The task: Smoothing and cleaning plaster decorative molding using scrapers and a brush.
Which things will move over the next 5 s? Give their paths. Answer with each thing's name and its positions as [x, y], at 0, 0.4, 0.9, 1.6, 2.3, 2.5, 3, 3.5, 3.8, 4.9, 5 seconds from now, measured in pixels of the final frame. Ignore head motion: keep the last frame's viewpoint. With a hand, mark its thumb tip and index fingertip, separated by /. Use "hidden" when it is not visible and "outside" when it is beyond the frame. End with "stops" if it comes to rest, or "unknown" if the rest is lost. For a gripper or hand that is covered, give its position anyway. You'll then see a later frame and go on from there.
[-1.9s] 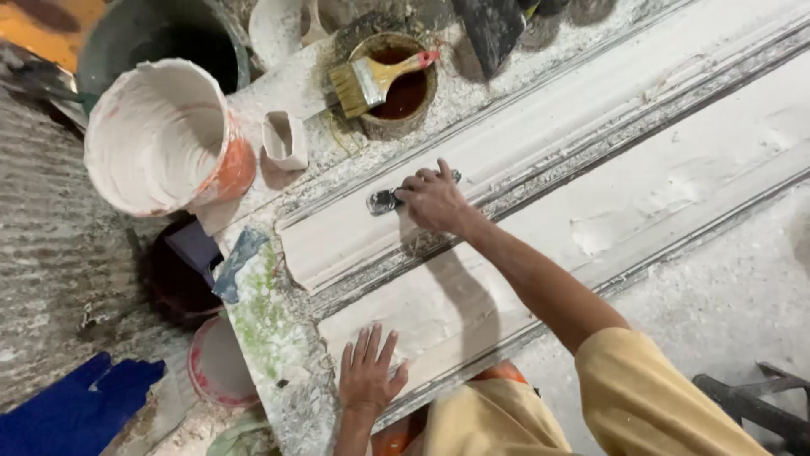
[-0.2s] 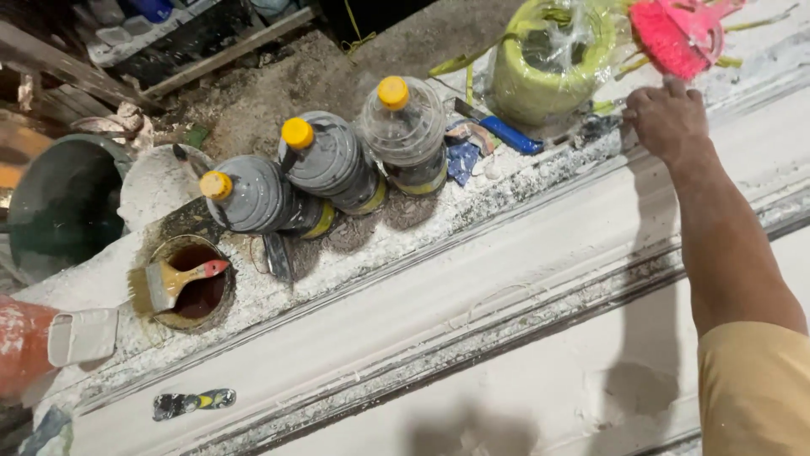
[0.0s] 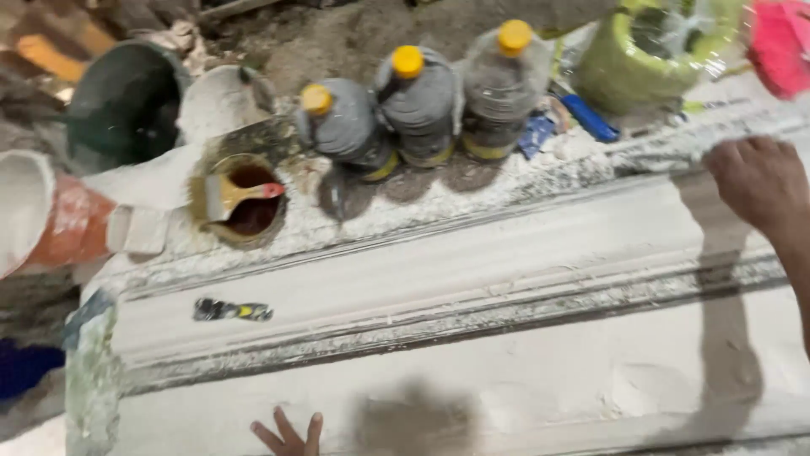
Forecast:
scraper with black and yellow handle: [233, 310] [233, 310] [236, 308] outside outside outside outside outside outside outside outside
scraper with long wooden handle: [700, 157] [341, 409] outside outside outside outside outside outside outside outside outside
left hand: [318, 436]/[311, 417] [331, 441]/[323, 407] outside outside outside outside outside outside outside outside outside
right hand: [710, 169]/[712, 172] [361, 426]/[360, 411] [246, 327]/[242, 298] outside outside outside outside outside outside outside outside

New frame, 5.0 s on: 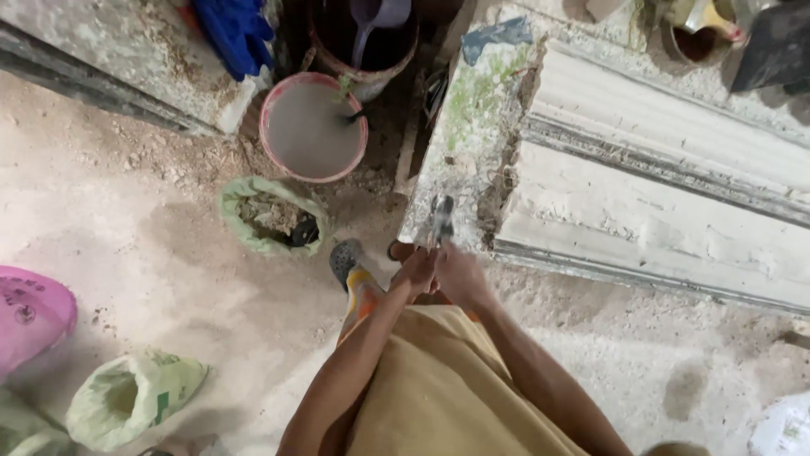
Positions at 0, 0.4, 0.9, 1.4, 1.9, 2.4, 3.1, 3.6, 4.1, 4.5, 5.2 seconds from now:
scraper with black and yellow handle: [445, 236] [445, 247] [456, 216] [462, 243] [470, 220] [435, 224] [408, 252] [407, 257] [411, 254] [411, 253] [407, 242]
scraper with long wooden handle: [433, 231] [437, 232] [435, 230] [434, 230] [426, 241] [454, 216] [443, 237] [436, 249] [443, 254] [436, 248] [451, 249]
left hand: [439, 249]/[437, 260] [436, 242]/[436, 255] [437, 249]/[435, 261] [437, 246]/[434, 252] [418, 255]/[414, 270] [447, 231]/[445, 250] [411, 245]/[412, 256] [409, 249]/[411, 261] [409, 246]/[411, 264] [409, 247]/[411, 258] [411, 253]/[394, 247]
right hand: [443, 240]/[442, 236] [446, 239]/[447, 229] [451, 239]/[450, 229] [457, 255]/[454, 243] [466, 236]/[477, 224] [460, 231]/[451, 231] [442, 253]/[448, 244] [436, 260]/[438, 244] [440, 273]/[448, 253] [441, 258]/[443, 249] [460, 249]/[461, 244]

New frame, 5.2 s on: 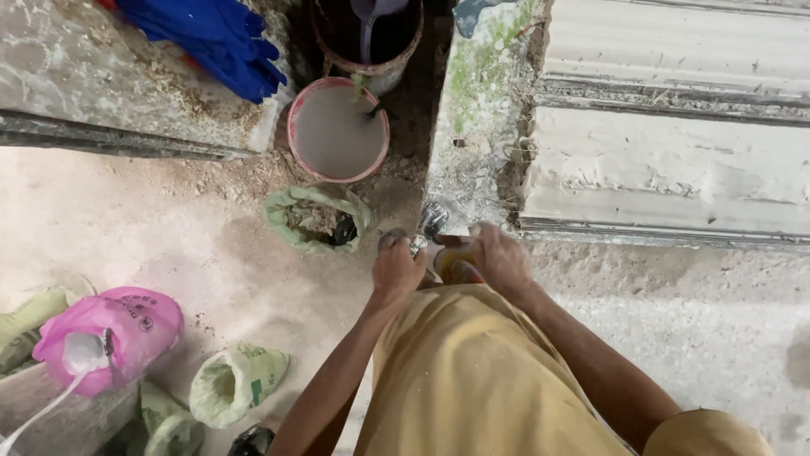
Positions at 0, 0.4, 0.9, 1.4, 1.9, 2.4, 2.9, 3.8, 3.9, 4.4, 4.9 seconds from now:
scraper with black and yellow handle: [421, 238] [421, 236] [420, 227] [423, 240] [421, 235] [420, 243] [351, 252] [362, 231] [371, 226] [528, 169] [700, 96]
scraper with long wooden handle: [466, 241] [442, 249] [441, 228] [453, 241] [455, 238] [447, 237] [466, 212] [469, 247] [485, 267] [713, 159] outside
left hand: [426, 250]/[410, 244] [423, 245]/[410, 241] [425, 247]/[412, 242] [423, 253]/[411, 253] [424, 248]/[413, 248] [423, 255]/[410, 254] [359, 263]/[351, 266] [373, 249]/[360, 240] [385, 246]/[371, 236] [533, 193]/[517, 194] [712, 117]/[686, 113]
right hand: [474, 240]/[476, 234] [452, 247]/[455, 246] [450, 257]/[450, 240] [445, 273]/[454, 242] [454, 261]/[467, 235] [451, 246]/[435, 227] [471, 218]/[485, 231] [478, 262]/[476, 243] [494, 283]/[495, 267] [709, 178]/[707, 183] outside

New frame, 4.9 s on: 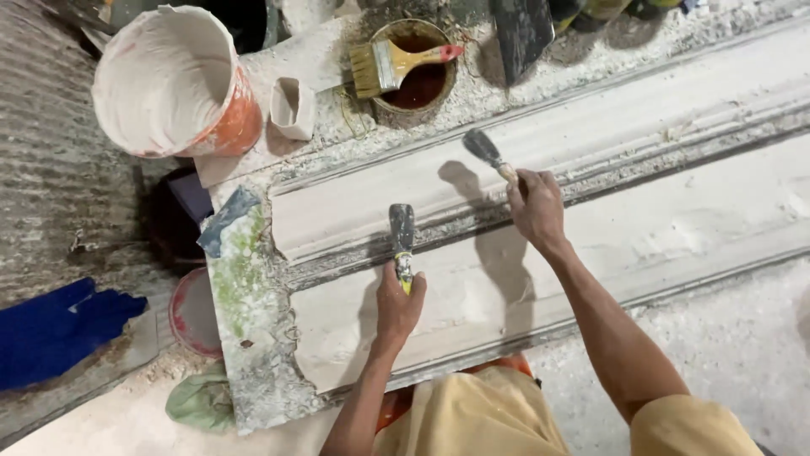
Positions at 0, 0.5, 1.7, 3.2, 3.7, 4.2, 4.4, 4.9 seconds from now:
scraper with black and yellow handle: [402, 251] [581, 88] hidden hidden hidden hidden hidden hidden
scraper with long wooden handle: [505, 170] [600, 291] [418, 413] [345, 412] [324, 425] [324, 407] [312, 405] [329, 382]
left hand: [416, 269]/[402, 265] [564, 107]/[562, 89] [307, 362]/[292, 331] [298, 344]/[293, 330] [307, 339]/[314, 340] [298, 343]/[307, 348] [296, 343]/[306, 339] [301, 347]/[312, 340]
right hand: [508, 187]/[513, 176] [597, 310]/[608, 301] [413, 423]/[427, 385] [338, 419]/[348, 404] [317, 424]/[326, 418] [318, 407]/[329, 409] [309, 404]/[323, 405] [327, 393]/[335, 399]

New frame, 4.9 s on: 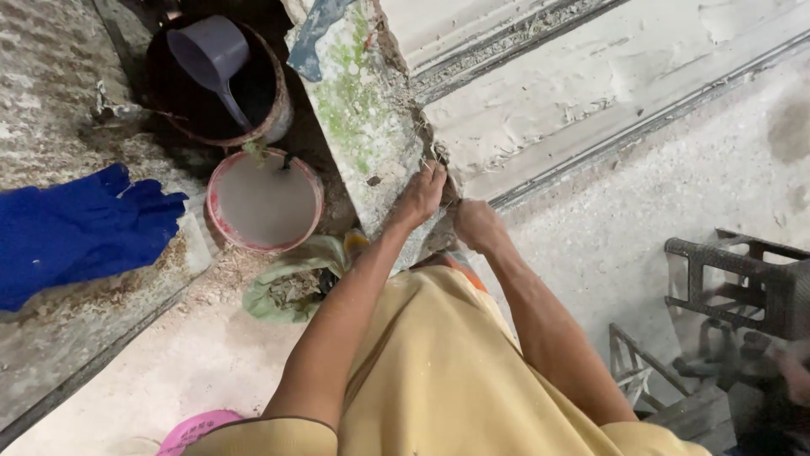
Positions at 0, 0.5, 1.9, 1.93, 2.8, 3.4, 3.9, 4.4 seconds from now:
left hand: [441, 167]/[438, 167] [441, 163]/[439, 168] [443, 164]/[442, 172] [443, 164]/[442, 173] [442, 166]/[441, 175] [443, 165]/[439, 177] [444, 171]/[440, 184] [445, 172]/[444, 185]
right hand: [462, 218]/[468, 224] [463, 207]/[472, 212] [457, 203]/[466, 209] [457, 203]/[466, 209] [458, 209]/[467, 210] [459, 205]/[470, 205] [462, 203]/[470, 200] [457, 198]/[467, 201]

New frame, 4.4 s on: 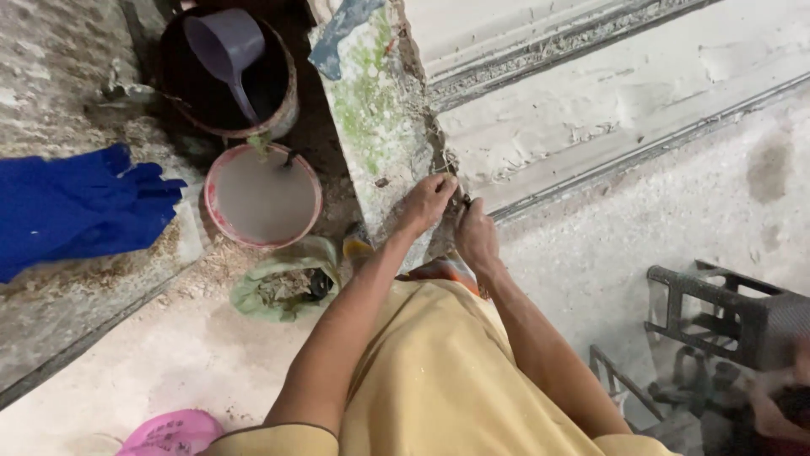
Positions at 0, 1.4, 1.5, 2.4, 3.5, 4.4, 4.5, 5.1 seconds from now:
scraper with long wooden handle: [467, 206] [467, 196] [463, 200] [460, 195] [463, 192] [469, 211] [468, 214] [459, 190]
left hand: [453, 181]/[450, 194] [443, 175]/[440, 188] [444, 173]/[441, 185] [442, 174]/[441, 184] [446, 171]/[447, 177] [446, 173]/[445, 182] [449, 173]/[445, 183] [468, 150]/[457, 149]
right hand: [461, 208]/[471, 212] [461, 197]/[472, 202] [458, 195]/[470, 200] [455, 195]/[469, 196] [459, 188]/[471, 189] [461, 211]/[468, 210] [462, 213]/[469, 213] [454, 192]/[462, 197]

